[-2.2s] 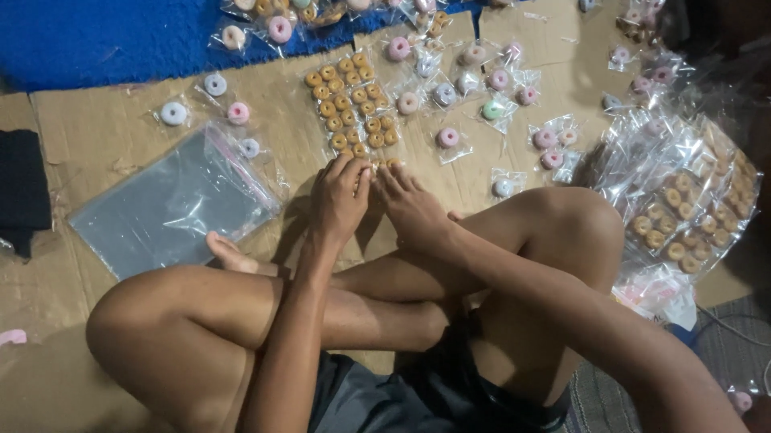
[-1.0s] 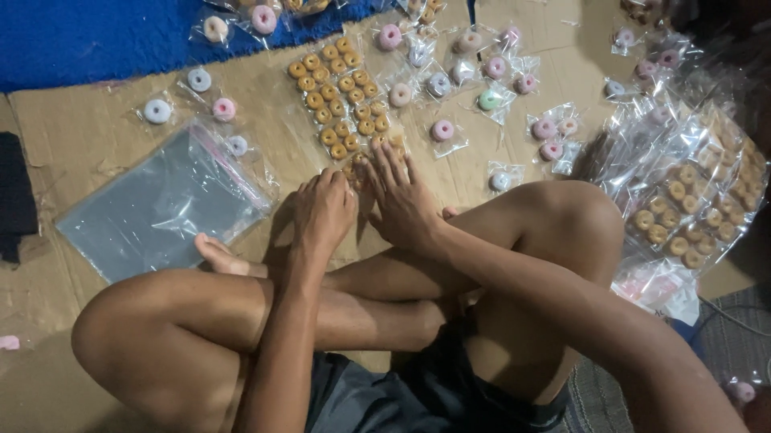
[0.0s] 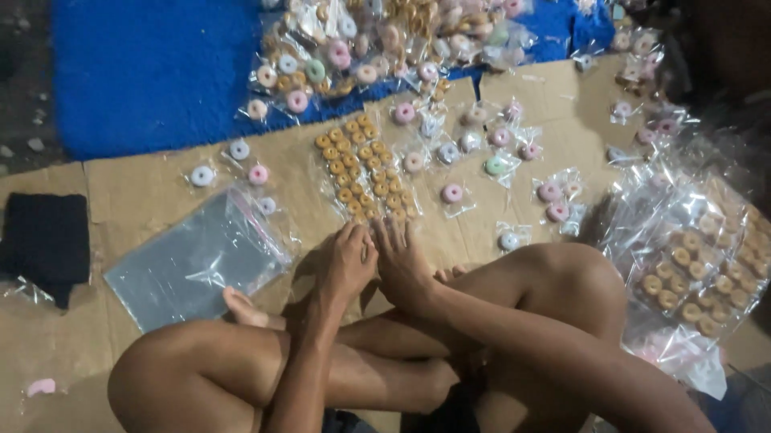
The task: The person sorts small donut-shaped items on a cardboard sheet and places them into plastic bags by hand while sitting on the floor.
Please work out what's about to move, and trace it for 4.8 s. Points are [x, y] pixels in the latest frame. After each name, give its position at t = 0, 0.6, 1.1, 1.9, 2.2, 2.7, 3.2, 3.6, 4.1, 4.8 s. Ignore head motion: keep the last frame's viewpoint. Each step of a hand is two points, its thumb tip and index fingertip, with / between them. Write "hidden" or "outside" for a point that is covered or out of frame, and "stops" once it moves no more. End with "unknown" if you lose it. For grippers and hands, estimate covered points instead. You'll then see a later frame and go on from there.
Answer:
clear bag of brown mini donuts: [364, 172] [361, 171] [362, 171] [366, 174] [362, 173] [361, 172] [363, 175] [362, 177] [375, 185] [372, 186]
left hand: [367, 247]/[365, 248] [362, 243]/[362, 246] [367, 243]/[364, 247] [362, 246]/[357, 249] [361, 248]/[355, 251] [363, 250]/[357, 253] [344, 238]/[336, 246] [351, 244]/[351, 251] [306, 206]/[318, 166] [325, 183]/[311, 154]
right hand: [377, 285]/[373, 235] [363, 274]/[358, 217] [373, 269]/[355, 216] [373, 266]/[368, 227] [366, 285]/[377, 225] [368, 280]/[385, 222] [414, 245]/[432, 222] [353, 251]/[370, 241] [408, 253]/[405, 248] [428, 242]/[439, 242]

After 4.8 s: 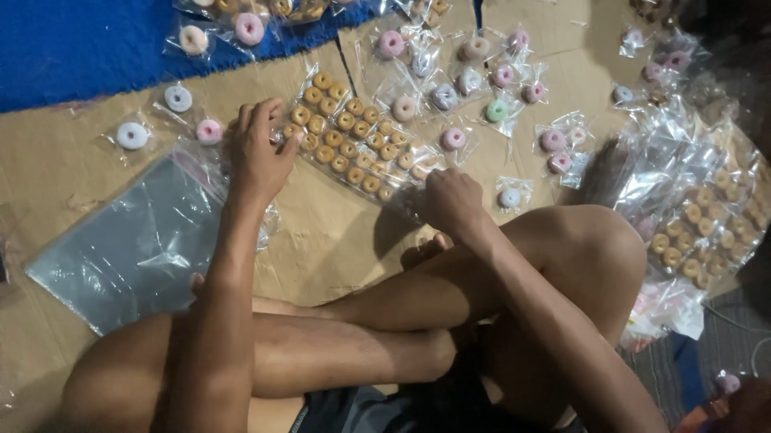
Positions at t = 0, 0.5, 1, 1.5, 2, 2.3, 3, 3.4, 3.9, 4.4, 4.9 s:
clear bag of brown mini donuts: [358, 141] [352, 158] [349, 165] [347, 165] [343, 162] [344, 162] [335, 152] [392, 134] [763, 198] [723, 216] [743, 223]
left hand: [301, 140]/[280, 104] [291, 175]/[273, 144] [284, 185]/[273, 165] [281, 186]/[268, 169] [281, 194]/[269, 178] [280, 193]/[271, 177] [270, 168]/[263, 159] [297, 124]/[279, 109] outside [729, 150]/[769, 93] [617, 155]/[614, 119]
right hand: [423, 202]/[434, 201] [417, 192]/[425, 195] [409, 181]/[439, 187] [412, 214]/[416, 206] [418, 177]/[429, 170] [421, 184]/[420, 184] [416, 165]/[420, 150] [474, 202]/[487, 181] [703, 305]/[717, 316] [684, 268]/[685, 273] [683, 301]/[665, 299]

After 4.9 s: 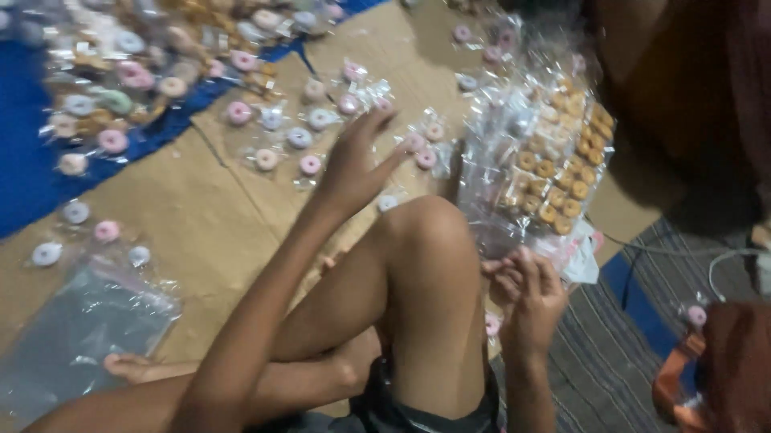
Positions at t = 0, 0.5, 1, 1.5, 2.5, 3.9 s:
clear plastic bag: [84, 337] [84, 337] [84, 337] [84, 337] [84, 337] [99, 331]
left hand: [410, 146]/[400, 117] [170, 258]/[165, 253] [206, 254]/[204, 250] [228, 259]/[226, 255] [154, 306]/[145, 297] [136, 297]/[134, 296]
right hand: [521, 253]/[513, 255] [273, 274]/[278, 270] [208, 386]/[213, 366] [254, 230]/[260, 224] [266, 235]/[275, 229] [270, 236]/[278, 229]

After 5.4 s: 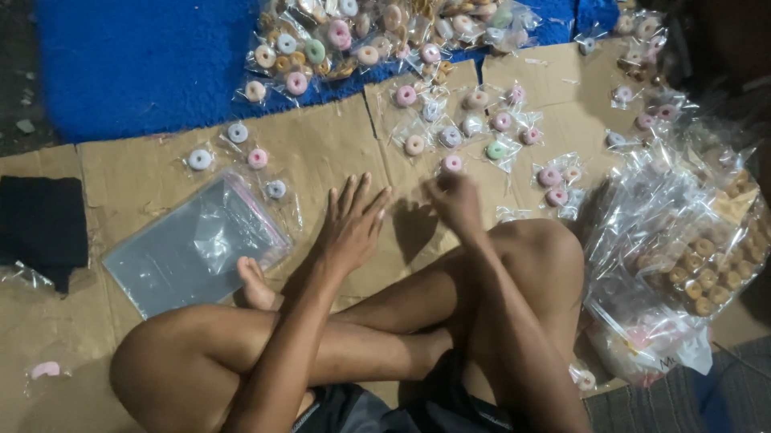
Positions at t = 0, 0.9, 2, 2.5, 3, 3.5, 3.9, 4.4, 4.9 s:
clear plastic bag: [337, 192] [329, 183] [333, 173] [335, 168] [342, 166] [344, 161] [357, 165] [382, 161] [387, 196]
wrapped pink donut: [452, 164] [388, 224] [382, 211] [367, 179] [371, 163] [360, 185] [360, 182] hidden hidden
left hand: [381, 211]/[389, 186] [373, 211]/[376, 189] [375, 204]/[374, 199] [388, 208]/[388, 202] [355, 206]/[336, 172] [366, 211]/[373, 188] [409, 228]/[414, 219] [367, 221]/[356, 197] [401, 270]/[392, 235]
right hand: [424, 185]/[425, 191] [389, 234]/[393, 219] [395, 234]/[379, 232] [378, 229]/[367, 213] [382, 208]/[365, 175] [355, 241]/[347, 207] [371, 225]/[357, 204] [377, 203]/[374, 161] [384, 225]/[384, 166]

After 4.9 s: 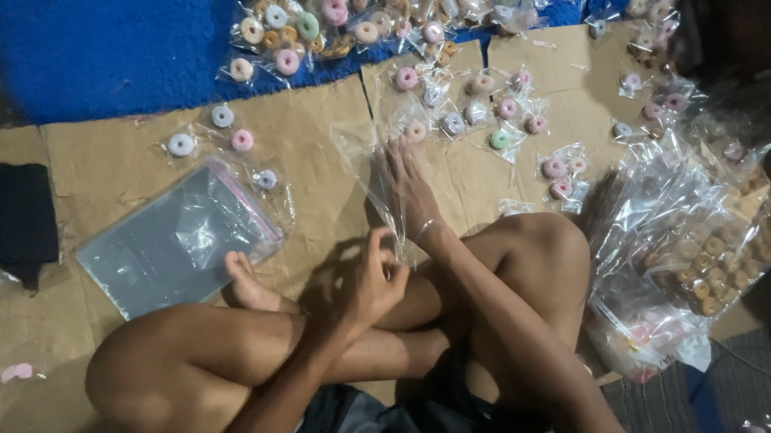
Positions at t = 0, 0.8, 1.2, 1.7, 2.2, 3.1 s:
clear plastic bag: [385, 186] [375, 201] [379, 198] [372, 199] [345, 198] [336, 182]
wrapped pink donut: hidden [379, 137] [377, 134] [373, 143] [346, 129] [346, 129]
wrapped peach donut: [414, 130] [414, 130] [414, 130] [414, 130] [414, 130] [427, 166]
left hand: [400, 266]/[391, 228] [359, 202]/[361, 207] [368, 212]/[369, 215] [349, 181]/[336, 186] [298, 151]/[308, 141] [372, 238]/[368, 234]
right hand: [380, 216]/[381, 153] [375, 206]/[366, 165] [373, 209]/[367, 149] [384, 219]/[365, 168] [378, 272]/[371, 237] [410, 173]/[407, 159]

